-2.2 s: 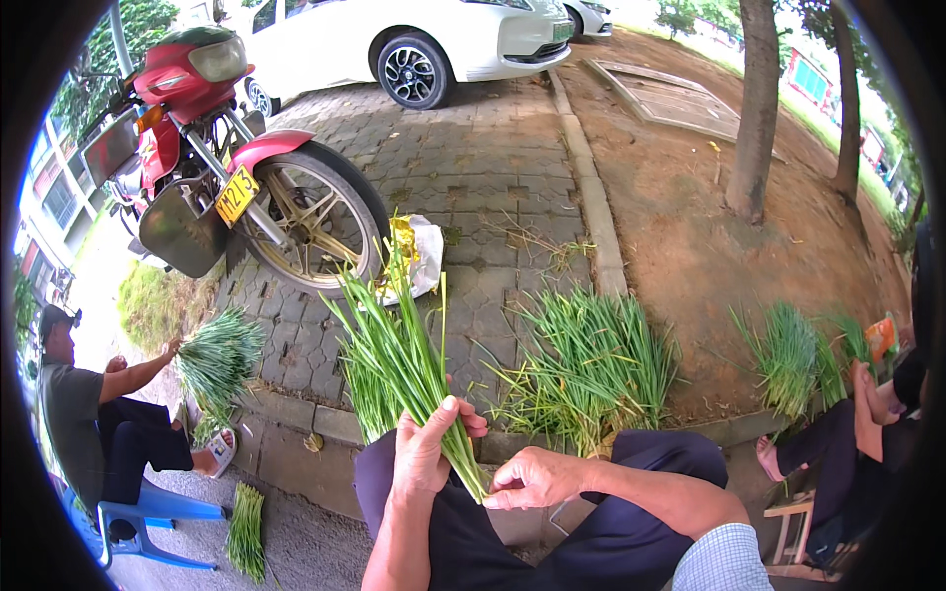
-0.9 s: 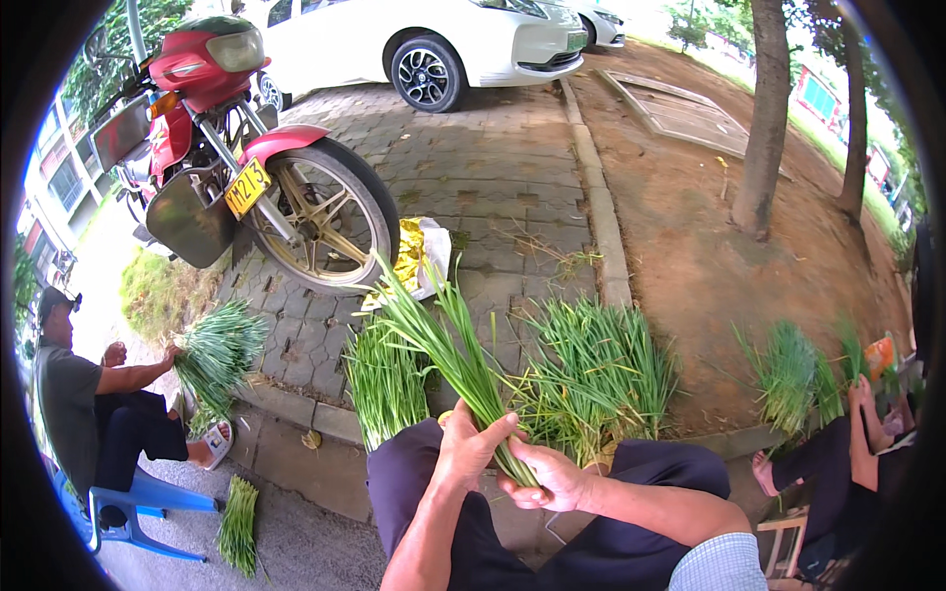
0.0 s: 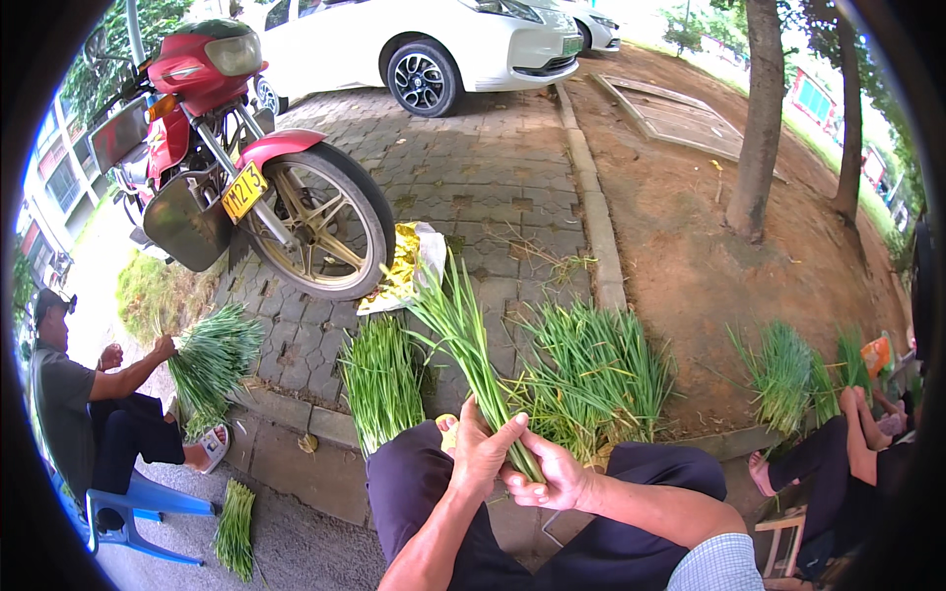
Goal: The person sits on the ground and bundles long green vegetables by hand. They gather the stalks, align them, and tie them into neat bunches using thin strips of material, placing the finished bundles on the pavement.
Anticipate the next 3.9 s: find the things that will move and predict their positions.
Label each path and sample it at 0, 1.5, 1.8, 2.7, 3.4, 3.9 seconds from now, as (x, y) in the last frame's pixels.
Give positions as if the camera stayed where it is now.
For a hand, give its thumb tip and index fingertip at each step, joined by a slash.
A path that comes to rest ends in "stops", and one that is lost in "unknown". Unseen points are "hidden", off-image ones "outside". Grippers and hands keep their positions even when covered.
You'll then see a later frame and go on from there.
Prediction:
bunch of trimmed green chives: (475, 363) (532, 362) (537, 365) (536, 376) (529, 386) (518, 378)
left hand: (523, 416)/(498, 392) (514, 431)/(493, 415) (506, 438)/(492, 417) (499, 438)/(493, 418) (485, 440)/(485, 419) (477, 435)/(475, 411)
right hand: (524, 426)/(508, 462) (520, 422)/(535, 402) (521, 421)/(530, 406) (517, 427)/(528, 411) (545, 402)/(546, 407) (559, 427)/(562, 427)

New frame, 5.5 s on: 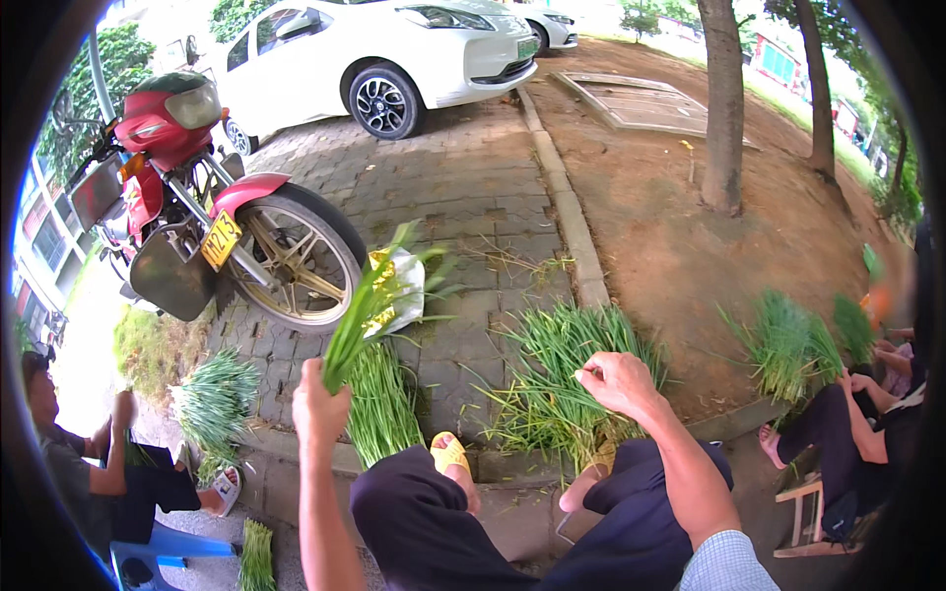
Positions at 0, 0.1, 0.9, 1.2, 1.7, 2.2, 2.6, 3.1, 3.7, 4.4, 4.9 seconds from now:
bunch of trimmed green chives: (355, 322) (348, 324) (346, 390) (370, 412) hidden hidden hidden hidden hidden hidden hidden
left hand: (359, 387)/(338, 362) (336, 392)/(318, 372) (357, 424)/(344, 424) (393, 444)/(372, 441) (394, 443)/(360, 433) (323, 441)/(315, 428) (430, 526)/(419, 515) (510, 504)/(512, 490) (512, 445)/(508, 428) stops
right hand: (580, 375)/(589, 374) (579, 376)/(589, 374) (584, 400)/(591, 396) (582, 399)/(590, 394) (605, 381)/(613, 382) (605, 416)/(619, 405) (594, 422)/(613, 404) (603, 425)/(609, 417) (602, 419)/(614, 415) (592, 421)/(605, 405) (592, 436)/(599, 406)

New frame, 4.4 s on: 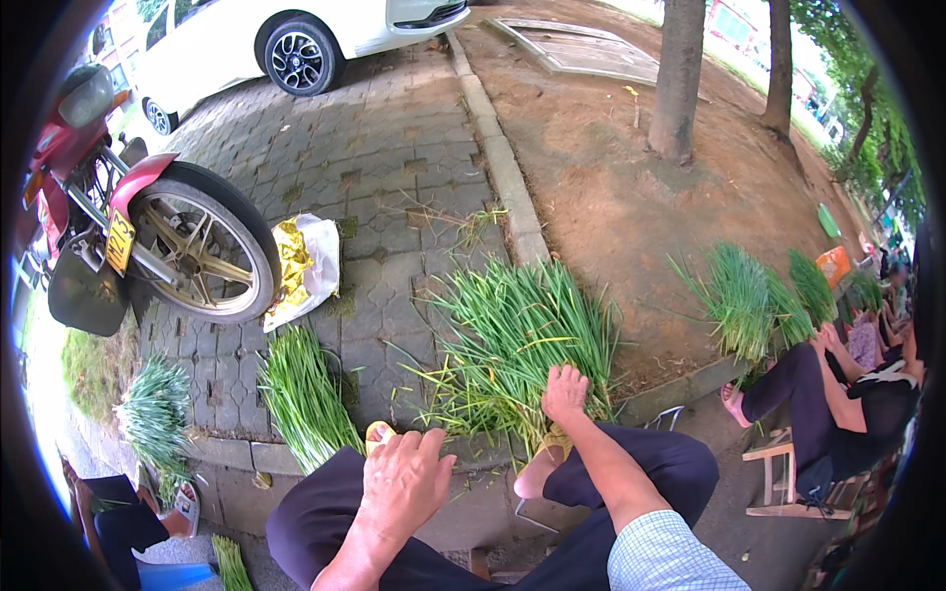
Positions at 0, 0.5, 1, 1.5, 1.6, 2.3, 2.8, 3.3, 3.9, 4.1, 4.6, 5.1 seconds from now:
left hand: (449, 463)/(438, 438) (446, 465)/(434, 438) (447, 469)/(435, 441) (433, 472)/(418, 449) (431, 474)/(415, 454) (440, 483)/(425, 462) (441, 484)/(424, 461) (441, 489)/(425, 466) (453, 489)/(435, 462) (444, 490)/(429, 462) stops
right hand: (542, 396)/(554, 377) (543, 411)/(548, 378) (528, 424)/(531, 388) (554, 399)/(551, 364) (565, 392)/(565, 356) (542, 413)/(551, 372) (575, 395)/(581, 355) (551, 413)/(573, 372) (586, 404)/(595, 370) (566, 413)/(588, 373) (546, 414)/(557, 417) (567, 417)/(578, 406)

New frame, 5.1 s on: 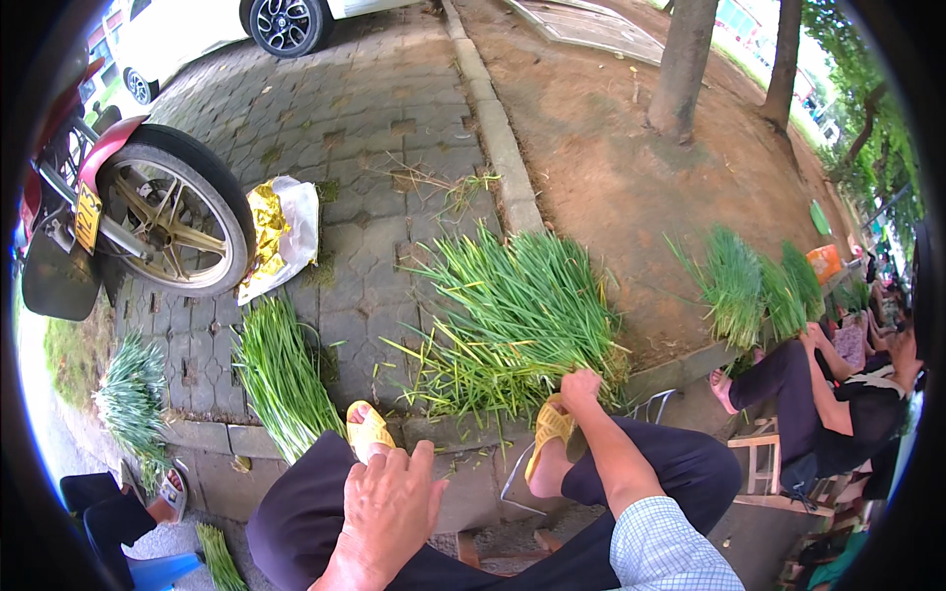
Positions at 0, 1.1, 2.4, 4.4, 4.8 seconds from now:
bunch of green chives with brownish root ends: hidden hidden (571, 315) (606, 258) (422, 291)
left hand: (441, 488)/(423, 461) (452, 487)/(431, 461) (451, 486)/(434, 453) (562, 428)/(531, 395) (470, 338)/(459, 326)
right hand: (558, 396)/(570, 385) (591, 353)/(600, 346) (601, 353)/(607, 360) (642, 310)/(631, 321) (463, 433)/(472, 375)

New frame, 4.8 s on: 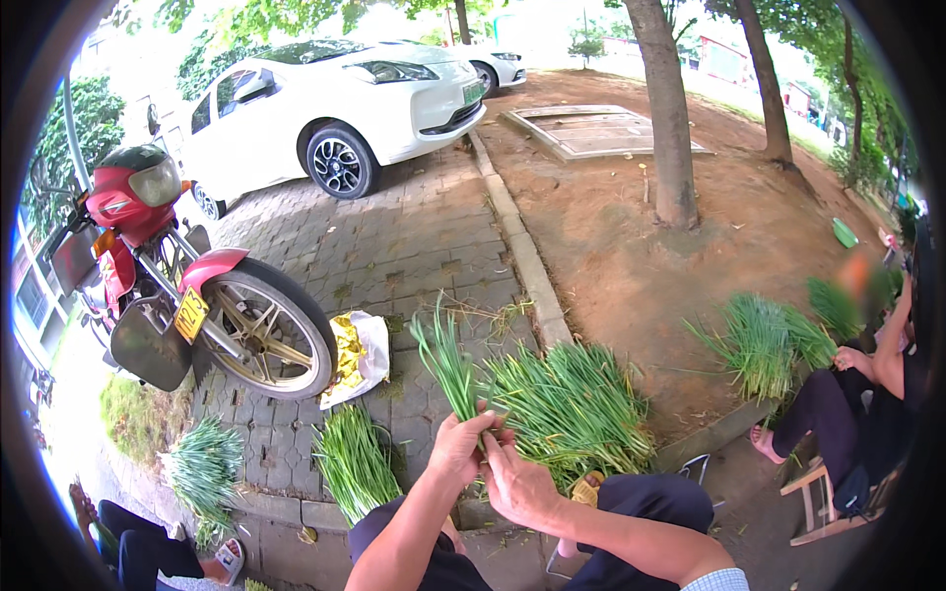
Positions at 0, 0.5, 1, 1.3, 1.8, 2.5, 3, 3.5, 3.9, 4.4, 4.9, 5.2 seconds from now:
bunch of green chives with brownish root ends: (457, 384) (400, 374) (415, 382) (414, 383) (408, 385) (397, 393) (393, 392) (384, 372) (378, 369) (403, 369) (410, 368) (411, 369)
left hand: (488, 411)/(484, 407) (427, 405)/(425, 391) (436, 408)/(438, 396) (433, 411)/(438, 396) (424, 405)/(428, 393) (416, 408)/(415, 394) (412, 404)/(411, 392) (405, 386)/(402, 373) (397, 385)/(395, 369) (423, 390)/(420, 376) (430, 390)/(427, 376) (432, 392)/(429, 378)
right hand: (485, 472)/(489, 433) (475, 477)/(474, 446) (465, 427)/(458, 405) (488, 407)/(487, 389) (451, 448)/(444, 424) (467, 447)/(466, 452) (491, 469)/(490, 469) (525, 510)/(524, 508) (507, 467)/(511, 470) (511, 469)/(513, 468) (505, 472)/(506, 471) (502, 471)/(503, 471)

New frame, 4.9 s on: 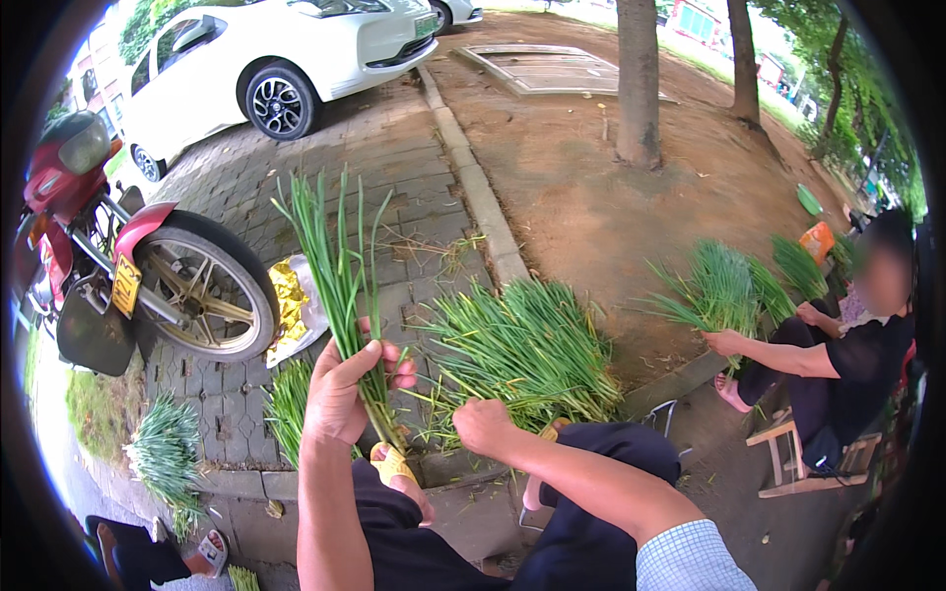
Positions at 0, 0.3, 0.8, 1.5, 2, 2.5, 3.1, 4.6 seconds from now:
right hand: (468, 427)/(469, 425) (465, 426)/(465, 426) (448, 405)/(458, 404) (426, 429)/(424, 426) (437, 439)/(438, 431) (443, 426)/(442, 417) (427, 436)/(430, 429) (424, 454)/(424, 445)

